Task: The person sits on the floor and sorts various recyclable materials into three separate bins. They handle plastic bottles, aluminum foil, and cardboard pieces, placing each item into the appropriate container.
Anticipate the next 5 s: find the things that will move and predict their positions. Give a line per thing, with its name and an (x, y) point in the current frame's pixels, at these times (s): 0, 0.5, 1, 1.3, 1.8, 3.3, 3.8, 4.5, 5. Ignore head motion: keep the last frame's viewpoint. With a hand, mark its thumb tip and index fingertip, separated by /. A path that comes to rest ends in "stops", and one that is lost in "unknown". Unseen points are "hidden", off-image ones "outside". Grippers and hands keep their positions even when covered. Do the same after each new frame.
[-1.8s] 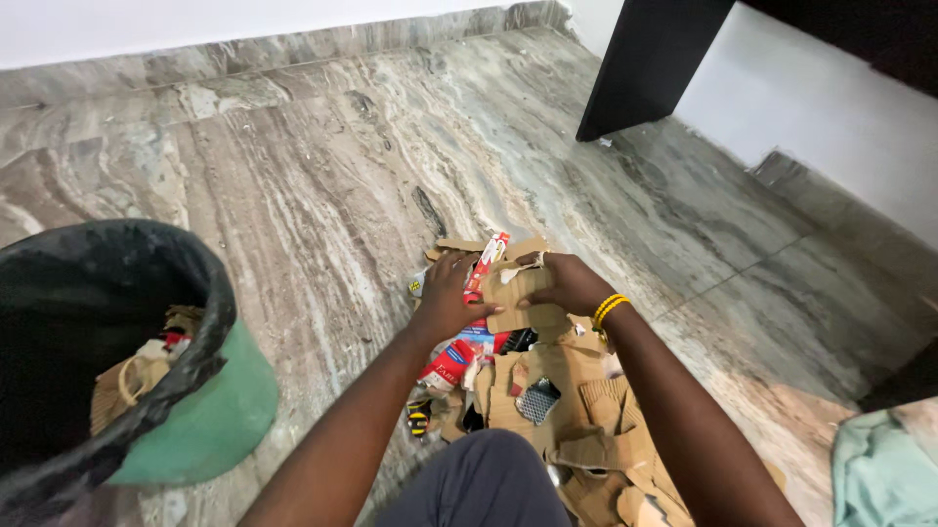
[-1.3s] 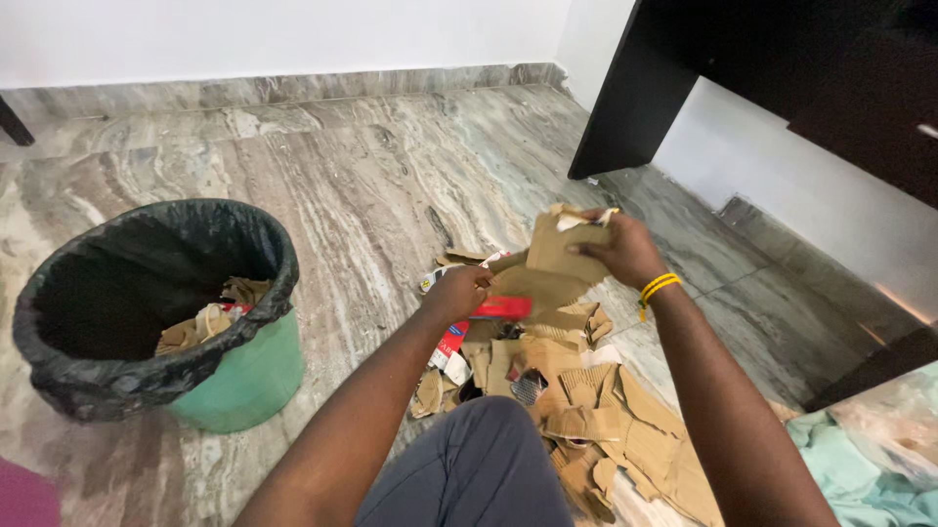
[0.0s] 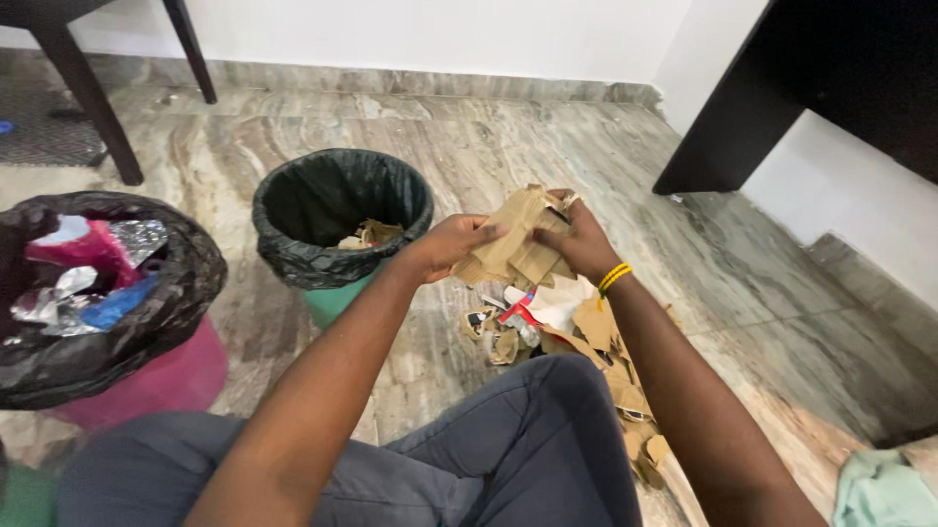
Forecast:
bunch of brown cardboard pieces: (519, 240) (479, 236) (380, 192) (397, 268) (410, 287) (351, 256) stops
green bin with black liner: (343, 234) (343, 234) (384, 244) (421, 261) (437, 281) (332, 247) stops
red and white torn packaging: (520, 309) (520, 309) (520, 309) hidden hidden (516, 320) (490, 333) (495, 323) (476, 308)
left hand: (501, 230)/(512, 235) (428, 219)/(419, 199) (304, 239)/(288, 198) (323, 242)/(323, 195) (342, 250)/(353, 200) (283, 228)/(274, 184) (467, 335)/(447, 298) (467, 338)/(462, 325) (462, 323)/(458, 305)
right hand: (533, 227)/(539, 200) (490, 235)/(495, 197) (408, 189)/(399, 171) (378, 274)/(370, 265) (396, 298)/(392, 289) (514, 332)/(518, 290) (507, 330)/(501, 308) (507, 307)/(488, 281) (476, 314)/(484, 305)

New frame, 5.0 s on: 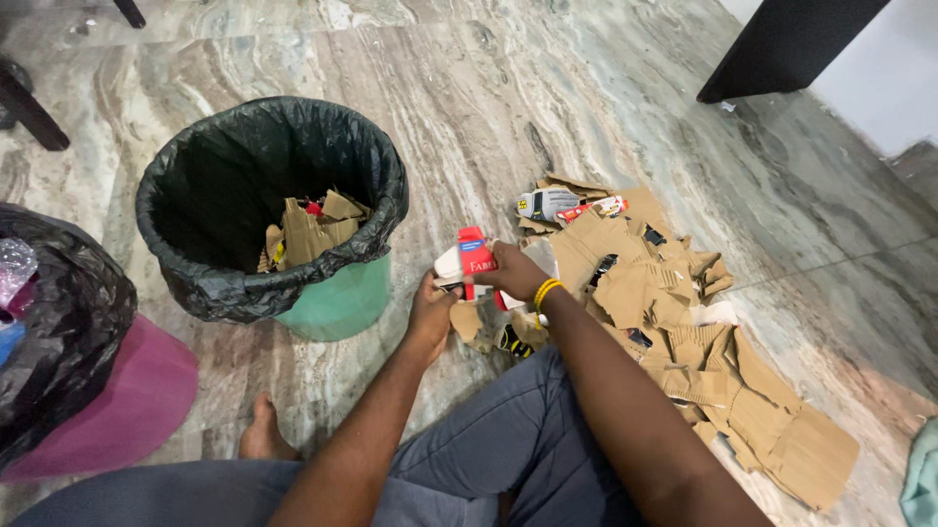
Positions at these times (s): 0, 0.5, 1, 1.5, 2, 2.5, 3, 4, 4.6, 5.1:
green bin with black liner: (281, 217) (281, 217) (281, 217) (281, 217) (281, 217) (281, 217) (304, 218) (370, 228) (360, 187) (341, 211)
red and white torn packaging: (475, 266) (524, 247) (533, 255) (495, 263) (475, 261) (456, 206) (355, 86) (315, 232) stops
left hand: (459, 290)/(452, 267) (458, 281)/(457, 258) (474, 277)/(470, 272) (473, 280)/(474, 274) (453, 273)/(452, 247) (376, 240)/(356, 203) (202, 255)/(163, 210) (229, 242)/(198, 187) (255, 208)/(205, 182) (203, 219)/(192, 192)
right hand: (475, 278)/(483, 264) (521, 247)/(511, 239) (544, 255)/(565, 229) (504, 272)/(522, 270) (462, 269)/(465, 254) (444, 210)/(448, 200) (346, 98)/(360, 82) (332, 224)/(332, 208) (42, 301)/(85, 291) (35, 297)/(39, 245)

